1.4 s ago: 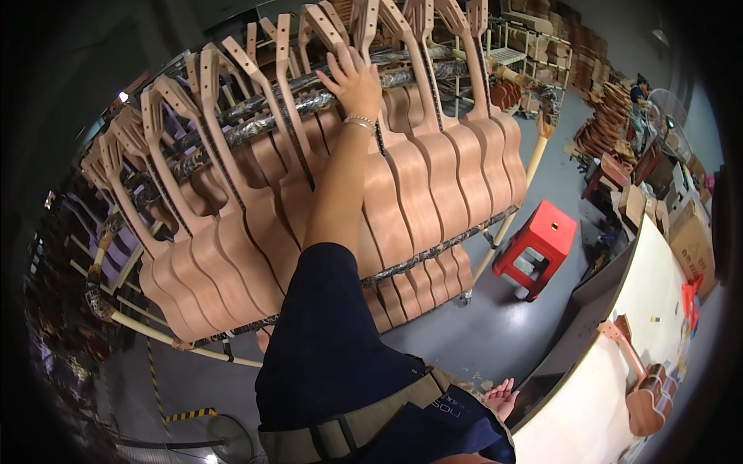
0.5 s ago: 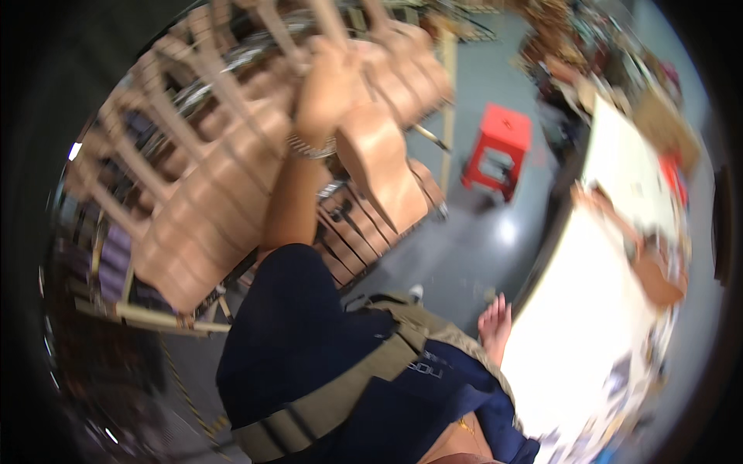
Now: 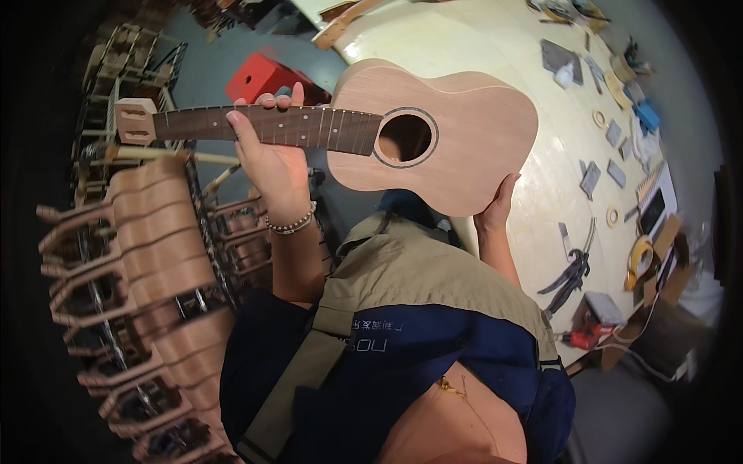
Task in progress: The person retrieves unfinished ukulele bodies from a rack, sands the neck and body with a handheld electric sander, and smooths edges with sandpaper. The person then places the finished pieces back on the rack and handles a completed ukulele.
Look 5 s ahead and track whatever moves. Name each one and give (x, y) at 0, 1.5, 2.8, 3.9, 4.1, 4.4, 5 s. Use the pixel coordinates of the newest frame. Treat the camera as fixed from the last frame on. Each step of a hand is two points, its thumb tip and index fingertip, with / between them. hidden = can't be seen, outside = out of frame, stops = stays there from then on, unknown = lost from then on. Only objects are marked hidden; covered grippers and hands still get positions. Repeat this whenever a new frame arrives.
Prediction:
unfinished pale wooden ukulele: (406, 137) (509, 97) (512, 106) (489, 92) (504, 107) (490, 73) (445, 80)
left hand: (230, 115)/(248, 101) outside (497, 31)/outside (501, 53)/outside (535, 83)/outside outside (342, 15)/(354, 16)
right hand: (519, 173)/(500, 149) (599, 263)/(597, 206) (527, 191)/(546, 186) (503, 175)/(527, 161) (499, 172)/(521, 160) (516, 181)/(551, 172) (503, 167)/(572, 151)

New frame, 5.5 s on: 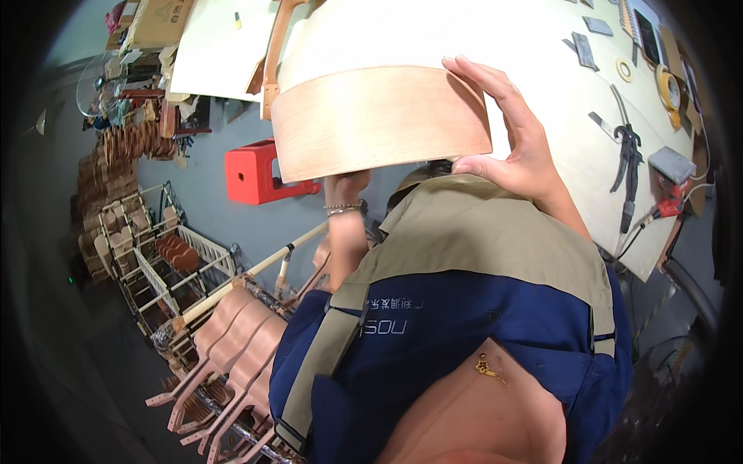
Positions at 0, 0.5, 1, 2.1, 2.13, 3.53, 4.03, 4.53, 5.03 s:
unfinished pale wooden ukulele: (374, 119) (393, 99) (392, 113) (529, 74) (536, 73) (538, 13) (561, 19) (551, 33) (536, 28)
gray sandpaper block: (598, 26) (598, 26) (598, 26) (598, 26) (598, 26) (595, 24) (612, 29) (592, 46) (582, 7)
left hand: (350, 140)/(349, 129) (301, 137)/(312, 127) (279, 96)/(272, 92) (535, 3)/outside (541, 4)/outside outside outside outside outside
right hand: (451, 173)/(462, 60) (504, 117)/(500, 61) (503, 135)/(514, 74) (528, 119)/(556, 65) (530, 119)/(558, 67) (591, 25)/(614, 46) (611, 39)/(613, 32) (555, 72)/(572, 44) (519, 75)/(550, 18)

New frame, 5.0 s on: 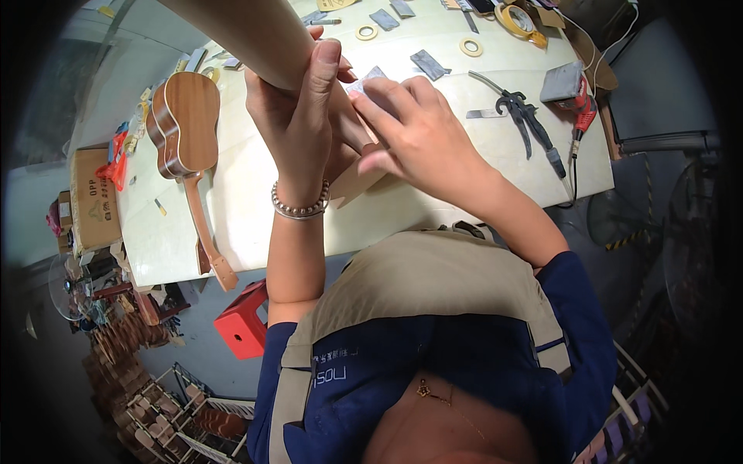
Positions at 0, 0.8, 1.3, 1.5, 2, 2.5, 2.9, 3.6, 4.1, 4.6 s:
unfinished pale wooden ukulele: (348, 145) (350, 133) (351, 139) (351, 139) (352, 133) (351, 136) (350, 140) (299, 154) (304, 175) (304, 177)
gray sandpaper block: (369, 86) (374, 89) (375, 88) (381, 103) (387, 101) (377, 92) (380, 101) (463, 76) (463, 89) (463, 89)
left hand: (328, 47)/(312, 33) (333, 43)/(318, 28) (345, 49)/(316, 39) (344, 51)/(318, 41) (339, 51)/(315, 39) (343, 48)/(319, 38) (344, 48)/(320, 37) (234, 140)/(234, 124) (208, 222)/(214, 200) (209, 228)/(218, 204)
right hand: (376, 166)/(366, 101) (375, 165)/(366, 91) (365, 152)/(372, 95) (367, 160)/(375, 107) (375, 148)/(380, 93) (361, 150)/(372, 97) (371, 150)/(371, 98) (438, 90)/(451, 64) (436, 124)/(401, 129) (448, 125)/(408, 123)

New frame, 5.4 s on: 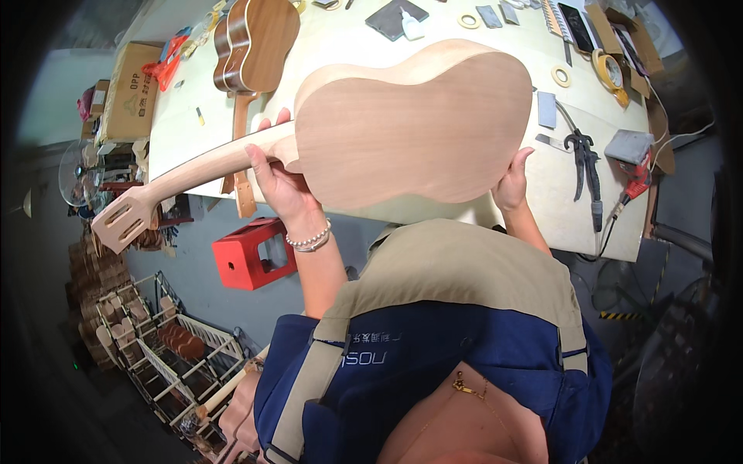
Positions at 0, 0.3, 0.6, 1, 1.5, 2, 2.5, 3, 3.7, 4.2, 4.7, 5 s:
unfinished pale wooden ukulele: (383, 130) (373, 144) (390, 146) (394, 138) (372, 138) (368, 135) (364, 129) (362, 127) (359, 124) (353, 123) (356, 124) (360, 126)
red and black electric sander: (632, 162) (632, 162) (623, 160) (619, 158) (603, 148) (456, 153) (441, 133) (435, 117) (411, 142) (402, 139) (408, 143) (430, 130)
left hand: (243, 152)/(264, 125) (239, 144)/(274, 119) (272, 109)/(297, 97) (321, 72)/(343, 74) (291, 76)/(300, 79) (312, 75)/(313, 82) (315, 74)/(317, 81) (321, 71)/(320, 78) (331, 64)/(333, 69) (330, 65)/(334, 71) stops
right hand: (528, 147)/(488, 127) (568, 152)/(570, 140) (644, 175)/(628, 171) (636, 159)/(640, 156) (616, 166)/(637, 145) (468, 184)/(491, 144) (457, 173)/(463, 134) (459, 160)/(464, 118) (434, 183)/(420, 177) (426, 187)/(412, 175) (431, 193)/(416, 183) (446, 179)/(441, 163)

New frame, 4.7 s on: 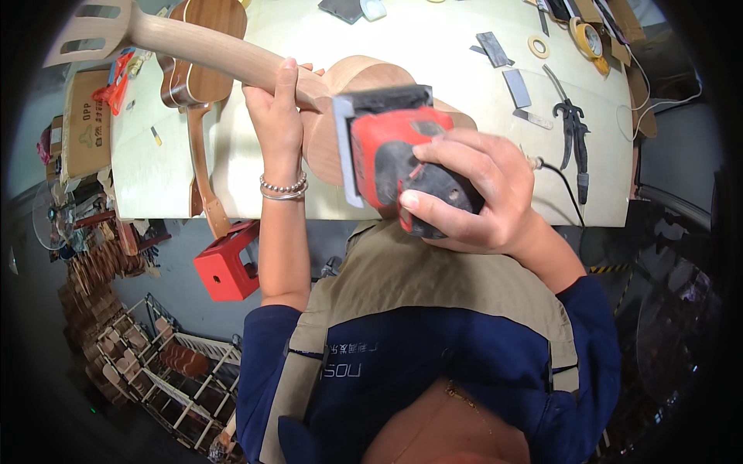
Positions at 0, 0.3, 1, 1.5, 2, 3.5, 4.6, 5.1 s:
unfinished pale wooden ukulele: (331, 122) (336, 123) (336, 146) (350, 142) (348, 130) (371, 105) (363, 145) (374, 166)
red and black electric sander: (403, 154) (419, 137) (559, 67) (623, 155) (597, 116) (599, 100) (599, 100) (591, 89)
left hand: (290, 61)/(295, 66) (296, 63)/(297, 68) (242, 107)/(251, 107) (232, 148)/(247, 140) (237, 163)/(263, 140) (190, 183)/(222, 128) (248, 161)/(276, 144) (285, 187)/(305, 180)
right hand: (426, 199)/(416, 200) (442, 182)/(442, 175) (581, 88)/(605, 70) (641, 167)/(634, 163) (616, 127)/(614, 125) (488, 73)/(488, 18) (628, 117)/(624, 125) (618, 96)/(612, 92)

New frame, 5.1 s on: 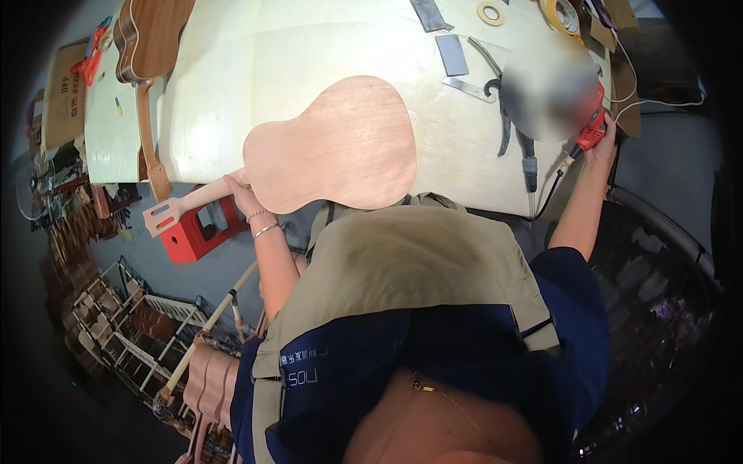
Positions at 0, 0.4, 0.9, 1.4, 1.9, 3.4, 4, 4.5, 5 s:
unfinished pale wooden ukulele: (316, 157) (323, 157) (324, 157) (324, 157) (322, 159) (333, 156) (332, 154) stops
red and black electric sander: (575, 102) (527, 79) (374, 120) (354, 116) (357, 101) (401, 120) (380, 97) (376, 84) (424, 107)
left hand: (224, 178)/(247, 168) (247, 161)/(260, 175) (277, 137)/(275, 127) (278, 141)/(275, 129) (276, 140)/(273, 128) (276, 139)/(273, 125) (276, 138)/(273, 125) (261, 135)/(273, 125) (263, 132)/(274, 122)
right hand: (607, 116)/(600, 109) (565, 109)/(583, 67) (412, 154)/(363, 115) (373, 143)/(349, 135) (371, 129)/(340, 112) (432, 157)/(393, 104) (411, 134)/(367, 89) (398, 115)/(365, 69) (456, 138)/(434, 79)

